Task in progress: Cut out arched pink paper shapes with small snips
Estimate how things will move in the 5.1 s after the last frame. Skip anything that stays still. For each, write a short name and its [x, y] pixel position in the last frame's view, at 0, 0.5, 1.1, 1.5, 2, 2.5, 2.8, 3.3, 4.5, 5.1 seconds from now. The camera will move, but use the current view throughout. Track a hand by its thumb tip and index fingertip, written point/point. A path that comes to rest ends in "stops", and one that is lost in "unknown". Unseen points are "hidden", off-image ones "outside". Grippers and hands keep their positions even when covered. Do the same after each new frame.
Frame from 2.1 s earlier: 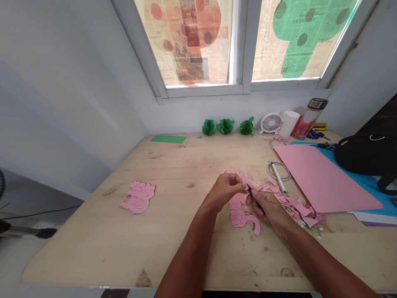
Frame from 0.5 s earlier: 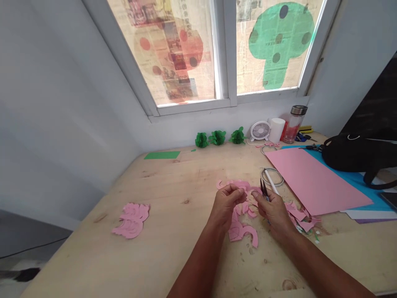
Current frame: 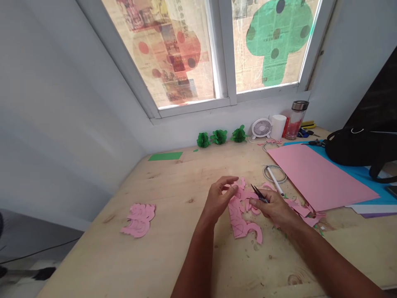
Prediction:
small black snips: [260, 195] [266, 187] [256, 199] [256, 202] stops
small pink arched paper cutout: [241, 190] [247, 192] [246, 179] stops
left hand: [239, 188]/[240, 182] [243, 194]/[240, 197] [247, 186]/[242, 189] stops
right hand: [249, 199]/[256, 205] [255, 188]/[257, 191] [255, 189]/[250, 201] [252, 190]/[252, 205] [251, 191]/[252, 206] [250, 191]/[249, 204] stops

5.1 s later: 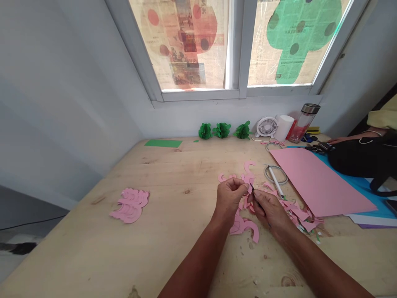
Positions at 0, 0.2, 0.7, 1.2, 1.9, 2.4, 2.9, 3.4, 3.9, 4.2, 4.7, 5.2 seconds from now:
small black snips: [257, 202] [258, 202] [258, 202] [258, 201] [258, 202] [258, 201] [258, 199] [259, 198] [257, 199] [257, 199] [257, 199] [267, 192]
small pink arched paper cutout: [248, 178] [249, 178] [249, 177] [250, 178] [250, 177] [251, 177] [251, 177] [254, 178] [252, 177] [252, 177] [253, 177] [229, 182]
left hand: [251, 186]/[247, 189] [251, 185]/[248, 189] [252, 185]/[248, 190] [255, 187]/[250, 191] [252, 186]/[248, 190] [255, 186]/[251, 191] [256, 187]/[252, 192] [256, 187]/[253, 192] [254, 184]/[251, 189] [254, 183]/[251, 190] [253, 184]/[250, 189] [222, 185]/[223, 180]
right hand: [254, 190]/[249, 203] [255, 190]/[250, 204] [255, 190]/[250, 203] [256, 189]/[251, 203] [255, 189]/[251, 203] [256, 189]/[253, 204] [257, 189]/[253, 204] [257, 189]/[257, 205] [256, 189]/[254, 204] [256, 189]/[252, 204] [256, 189]/[253, 204] [266, 183]/[259, 193]

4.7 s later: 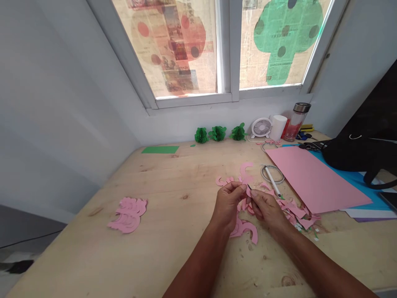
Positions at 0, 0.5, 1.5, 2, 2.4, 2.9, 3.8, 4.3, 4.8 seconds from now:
small black snips: [253, 199] [262, 192] [264, 192] [261, 194] [255, 204] [265, 194] [264, 192] [261, 199] [259, 202]
small pink arched paper cutout: [246, 179] [225, 185] [228, 187] [228, 187] [228, 187] hidden hidden hidden hidden
pink paper strip with traced arches: [237, 228] [237, 228] [247, 240] [247, 248] [272, 254] [285, 238] [247, 196] [233, 186] [235, 187]
left hand: [247, 185]/[245, 190] [219, 188]/[220, 183] [234, 221]/[233, 207] [228, 213]/[230, 203] [243, 209]/[236, 197] [249, 207]/[242, 208] [249, 190]/[246, 197] [246, 184]/[246, 189] [253, 181]/[254, 196]
right hand: [252, 190]/[249, 205] [260, 183]/[255, 194] [262, 186]/[256, 194] [256, 196]/[253, 200] [246, 212]/[247, 210] [256, 196]/[254, 198] [253, 191]/[256, 196] [260, 186]/[256, 200] [257, 188]/[255, 209]

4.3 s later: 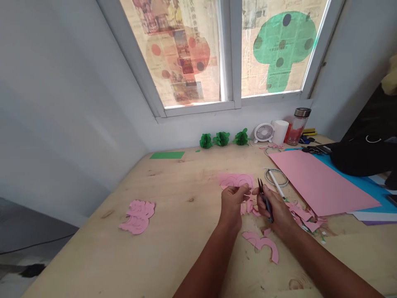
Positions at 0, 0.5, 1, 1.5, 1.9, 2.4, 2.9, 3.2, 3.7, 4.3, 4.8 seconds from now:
left hand: [249, 184]/[250, 189] [256, 181]/[258, 196] [256, 184]/[259, 199] [256, 185]/[258, 199] [255, 185]/[257, 198] [256, 185]/[257, 200] [256, 183]/[257, 199] [255, 183]/[257, 198] [257, 184]/[257, 198] [255, 184]/[254, 203] [253, 185]/[253, 201]
right hand: [263, 186]/[260, 201] [260, 188]/[260, 209] [260, 188]/[260, 210] [260, 188]/[261, 210] [260, 188]/[261, 210] [260, 188]/[262, 210] [259, 188]/[262, 209] [259, 188]/[262, 210] [258, 188]/[260, 207] [257, 189]/[254, 204] [256, 190]/[252, 204]

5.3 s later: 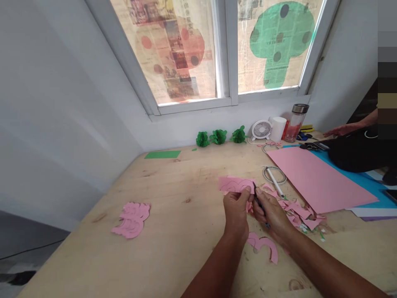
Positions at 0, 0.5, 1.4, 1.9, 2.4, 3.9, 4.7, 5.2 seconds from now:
left hand: [252, 184]/[253, 202] [251, 184]/[253, 199] [250, 185]/[253, 202] [250, 185]/[252, 202] [249, 186]/[251, 201] [249, 185]/[248, 195] [249, 186]/[248, 200] [249, 185]/[249, 201]
right hand: [255, 188]/[252, 203] [255, 189]/[258, 208] [255, 188]/[259, 209] [255, 189]/[259, 209] [255, 188]/[259, 209] [253, 189]/[252, 205] stops

